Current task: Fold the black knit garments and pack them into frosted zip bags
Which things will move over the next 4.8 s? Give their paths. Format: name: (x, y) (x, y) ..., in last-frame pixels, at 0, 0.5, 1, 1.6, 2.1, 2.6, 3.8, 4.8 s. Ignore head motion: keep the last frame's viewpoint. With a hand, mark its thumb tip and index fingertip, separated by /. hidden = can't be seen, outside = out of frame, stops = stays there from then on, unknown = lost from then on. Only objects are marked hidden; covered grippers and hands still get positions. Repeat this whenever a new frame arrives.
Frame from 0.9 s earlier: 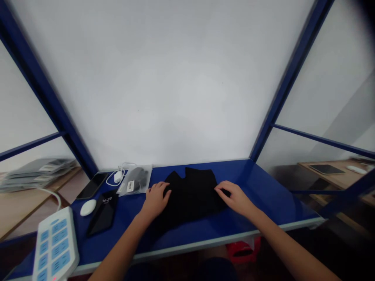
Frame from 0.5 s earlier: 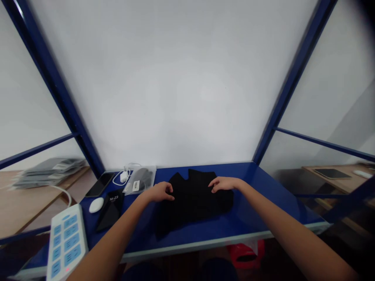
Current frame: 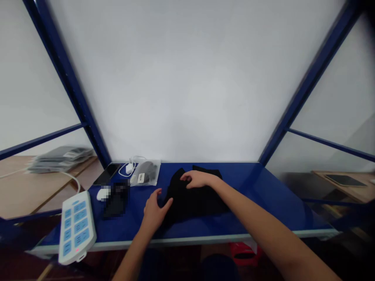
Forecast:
black knit garment: (191, 199) (183, 199) (209, 190) (219, 193) (208, 199) (192, 186) (199, 183) (197, 167)
left hand: (170, 199)/(162, 189) (164, 210)/(160, 201) (207, 199)/(209, 186) (221, 207)/(224, 200) (201, 194)/(199, 194) (188, 182)/(189, 177) (200, 188)/(200, 181) (161, 170)/(156, 166)
right hand: (190, 190)/(182, 181) (171, 187)/(166, 189) (207, 173)/(200, 175) (222, 187)/(221, 187) (205, 191)/(196, 192) (197, 184)/(193, 178) (211, 189)/(203, 182) (198, 165)/(204, 161)

